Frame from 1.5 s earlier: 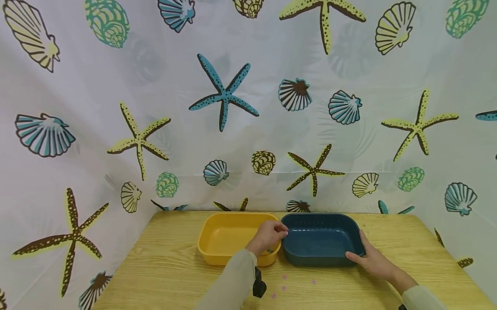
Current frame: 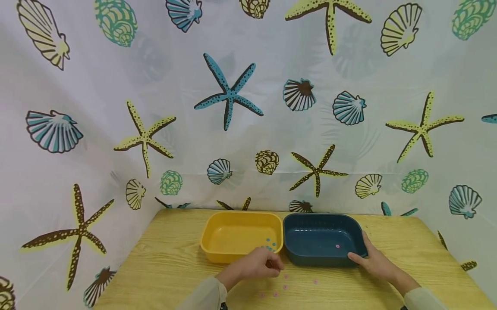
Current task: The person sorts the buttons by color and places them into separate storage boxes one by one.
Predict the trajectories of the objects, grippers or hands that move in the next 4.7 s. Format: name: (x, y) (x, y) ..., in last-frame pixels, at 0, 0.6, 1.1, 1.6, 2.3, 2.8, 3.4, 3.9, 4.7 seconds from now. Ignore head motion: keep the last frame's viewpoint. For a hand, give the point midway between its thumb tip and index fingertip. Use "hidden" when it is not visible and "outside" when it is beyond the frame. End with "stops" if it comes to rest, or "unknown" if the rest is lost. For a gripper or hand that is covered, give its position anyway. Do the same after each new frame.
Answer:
small pink button: (262, 294) (262, 295) (261, 295) (262, 295) (273, 277) (281, 257) (288, 244) (290, 237) (289, 231)
left hand: (265, 261) (249, 279) (249, 281) (248, 281) (258, 265) (267, 247) (272, 235) (273, 229) (273, 223)

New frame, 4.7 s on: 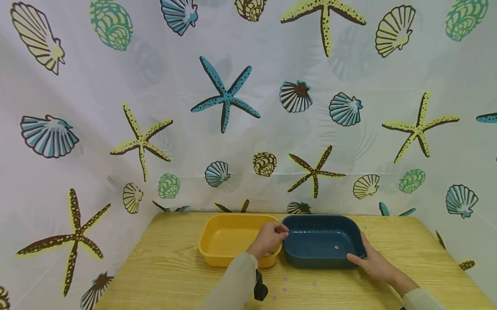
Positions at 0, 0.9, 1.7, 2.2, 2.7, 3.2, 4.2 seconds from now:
small pink button: (287, 233) (309, 245) stops
left hand: (271, 225) (270, 224) (271, 252) (264, 277) (260, 284) (260, 285) (258, 281)

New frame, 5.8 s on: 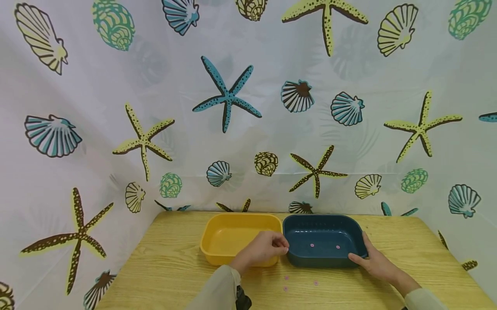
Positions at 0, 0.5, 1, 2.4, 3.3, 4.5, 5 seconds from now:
small pink button: (287, 249) (287, 244) (287, 239) (289, 235) hidden hidden hidden
left hand: (272, 240) (270, 235) (272, 231) (273, 227) (274, 233) (270, 276) (269, 277)

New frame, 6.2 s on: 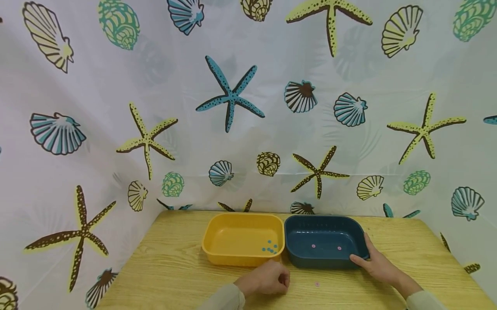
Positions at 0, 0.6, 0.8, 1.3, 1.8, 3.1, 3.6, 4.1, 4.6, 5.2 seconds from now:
small pink button: (286, 288) (288, 273) (289, 271) (293, 255) (295, 246) (293, 236) (293, 238) hidden hidden (292, 248)
left hand: (270, 275) (272, 263) (273, 260) (276, 246) (277, 237) (277, 228) (277, 225) (276, 232) (277, 248) (276, 263)

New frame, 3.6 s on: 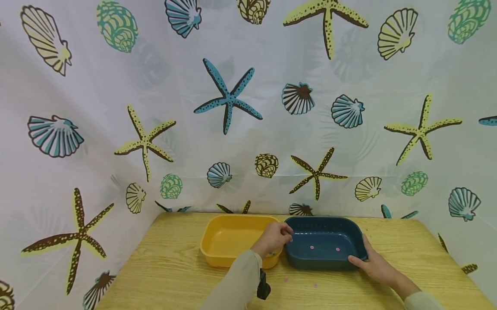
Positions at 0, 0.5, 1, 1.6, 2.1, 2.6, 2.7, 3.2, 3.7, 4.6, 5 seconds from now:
small pink button: (291, 239) hidden hidden (290, 250) stops
small pink button: (286, 280) (286, 280) (286, 280) (286, 280) (286, 280) (285, 281) (285, 282) (286, 283) (287, 284) (295, 279) (297, 265)
left hand: (275, 227) (275, 234) (276, 250) (274, 265) (270, 268) (268, 270) (269, 270) (270, 273) (270, 273) (278, 267) (279, 254)

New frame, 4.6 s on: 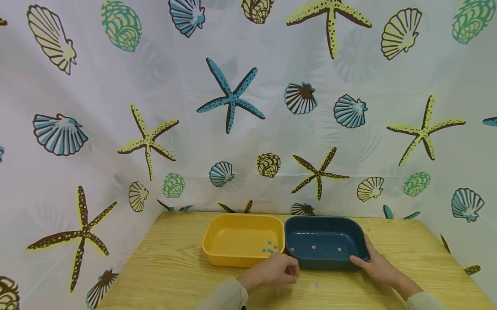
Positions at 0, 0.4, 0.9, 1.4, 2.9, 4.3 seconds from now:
small pink button: (297, 278) (299, 264) (298, 251) (296, 243) (294, 234) hidden
left hand: (279, 266) (281, 254) (281, 241) (280, 236) (278, 226) (283, 237)

